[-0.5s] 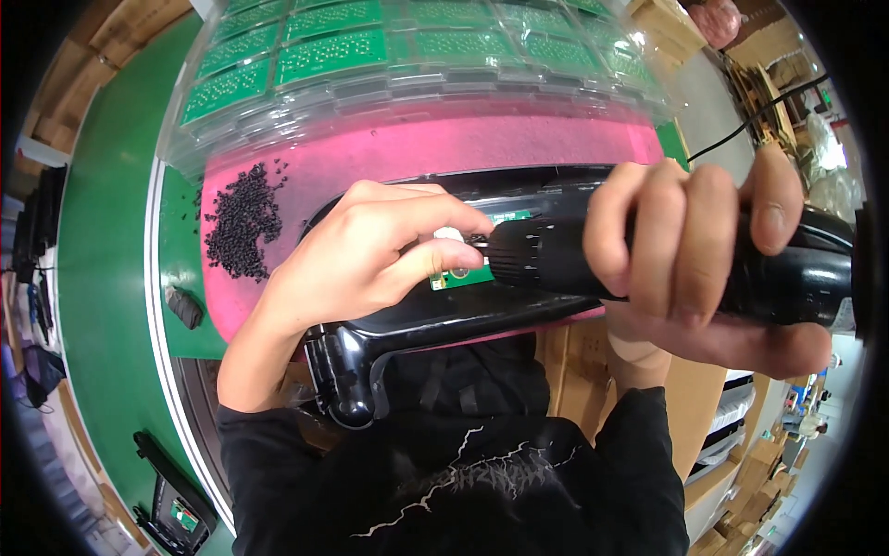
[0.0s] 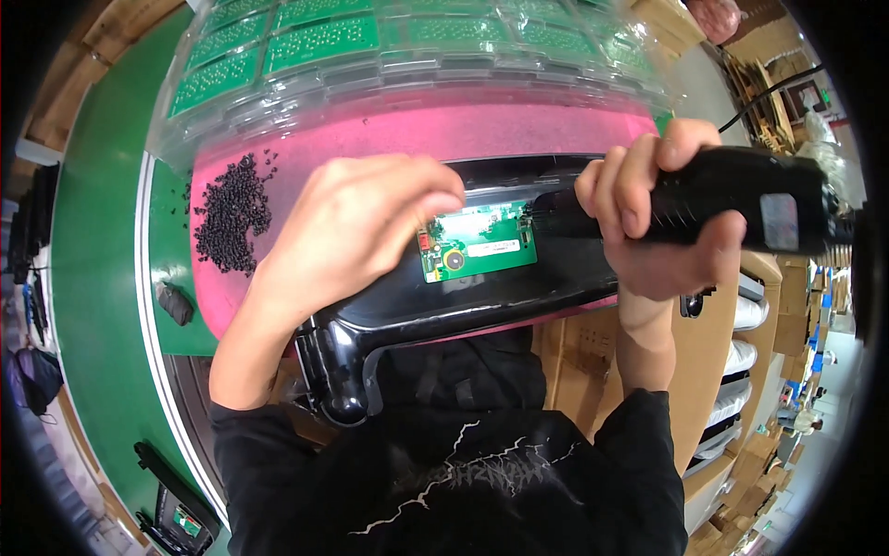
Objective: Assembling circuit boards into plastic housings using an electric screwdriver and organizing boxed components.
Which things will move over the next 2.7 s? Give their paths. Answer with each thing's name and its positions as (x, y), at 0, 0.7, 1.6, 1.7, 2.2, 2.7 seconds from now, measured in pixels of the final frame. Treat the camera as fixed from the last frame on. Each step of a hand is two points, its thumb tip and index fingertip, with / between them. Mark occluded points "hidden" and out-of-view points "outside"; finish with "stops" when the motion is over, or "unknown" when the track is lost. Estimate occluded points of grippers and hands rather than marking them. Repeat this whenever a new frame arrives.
black electric screwdriver: (688, 203) (639, 131) (605, 214) (590, 218) (521, 193) (438, 170)
left hand: (444, 202)/(445, 193) (441, 240)/(431, 229) (410, 211)/(431, 198) (404, 209)/(429, 193) (383, 192)/(387, 175) (349, 143)/(323, 155)
right hand: (764, 236)/(665, 144) (651, 141)/(586, 103) (792, 353)/(746, 165) (780, 378)/(716, 162) (720, 322)/(537, 118) (547, 202)/(421, 116)

